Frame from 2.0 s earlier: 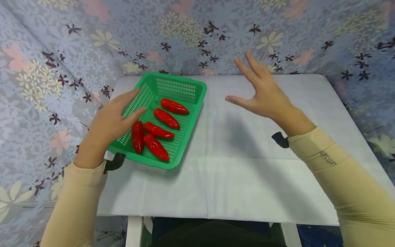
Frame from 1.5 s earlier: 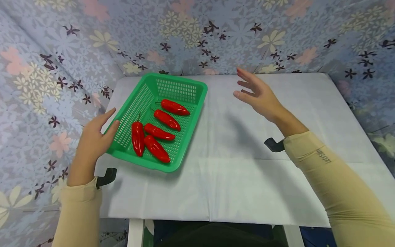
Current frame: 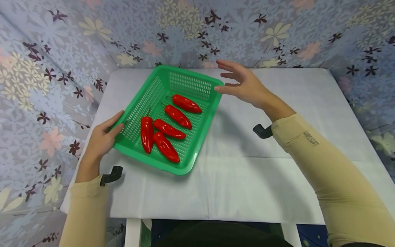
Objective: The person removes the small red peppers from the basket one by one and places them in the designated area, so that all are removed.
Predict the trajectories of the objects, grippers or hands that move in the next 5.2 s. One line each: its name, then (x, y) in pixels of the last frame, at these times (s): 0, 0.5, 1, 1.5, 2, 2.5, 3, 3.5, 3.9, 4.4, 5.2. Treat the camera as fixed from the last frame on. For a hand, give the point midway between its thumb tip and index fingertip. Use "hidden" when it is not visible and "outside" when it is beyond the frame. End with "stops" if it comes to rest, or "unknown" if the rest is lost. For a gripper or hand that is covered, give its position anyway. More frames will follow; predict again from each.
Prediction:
small red pepper: (186, 104) (186, 104) (186, 104) (192, 103) (197, 101) (194, 101) (214, 73) (274, 72) (269, 102) (264, 109) (267, 108)
right hand: (221, 76) (198, 87) (192, 99) (195, 107) (194, 108) (191, 106) (206, 76) (262, 74) (265, 101) (262, 108) (272, 83)

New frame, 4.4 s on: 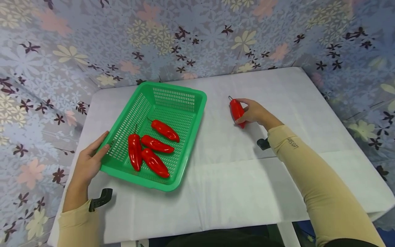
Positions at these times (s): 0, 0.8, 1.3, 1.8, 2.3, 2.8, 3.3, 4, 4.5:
small red pepper: (165, 130) (165, 130) (165, 130) (165, 130) (165, 130) (163, 130) (163, 131) (160, 117) (177, 100)
right hand: (241, 111) (245, 87) (218, 83) (183, 94) (165, 120) (163, 132) (165, 132) (162, 117) (179, 100)

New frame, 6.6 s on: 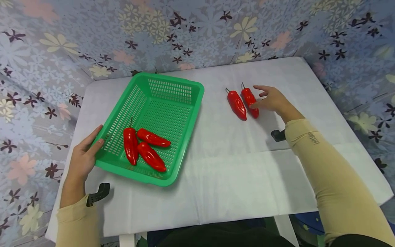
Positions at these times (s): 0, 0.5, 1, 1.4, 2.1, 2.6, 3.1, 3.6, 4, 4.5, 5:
right hand: (257, 96) (260, 84) (239, 75) (214, 74) (163, 103) (156, 126) (153, 138) (152, 142) (153, 143) stops

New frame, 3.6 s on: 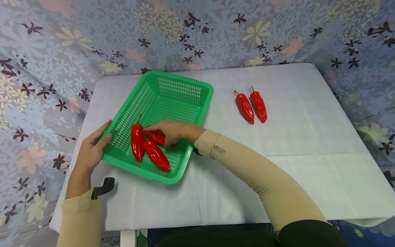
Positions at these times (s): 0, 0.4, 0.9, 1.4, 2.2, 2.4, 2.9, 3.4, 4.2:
small red pepper: (159, 138) (159, 138) (160, 138) (161, 138) (171, 114) (184, 100) (241, 81) (276, 90) (273, 103)
right hand: (160, 141) (161, 142) (163, 141) (164, 141) (173, 115) (186, 102) (244, 82) (278, 90) (276, 104)

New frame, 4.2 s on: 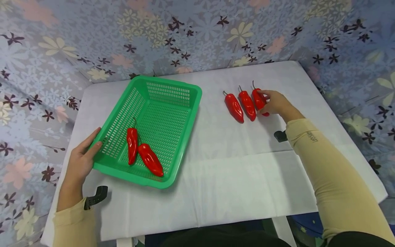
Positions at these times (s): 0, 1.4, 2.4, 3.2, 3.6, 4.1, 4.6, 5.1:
small red pepper: (151, 160) (151, 160) (151, 160) (149, 160) (150, 160) (148, 157) (146, 145) (161, 122)
right hand: (263, 102) (216, 80) (155, 135) (147, 155) (147, 156) (146, 153) (145, 140) (160, 115)

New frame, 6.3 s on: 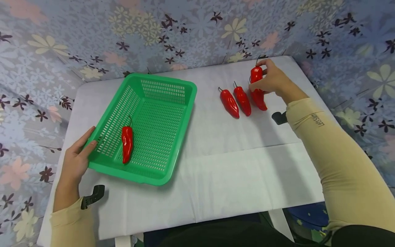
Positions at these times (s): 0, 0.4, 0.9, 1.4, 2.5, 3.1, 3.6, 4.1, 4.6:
small red pepper: (257, 82) (271, 89) (271, 95) stops
right hand: (258, 76) (272, 81) (274, 88) (275, 85) (247, 66) (209, 75) (177, 90) (155, 106) (139, 122)

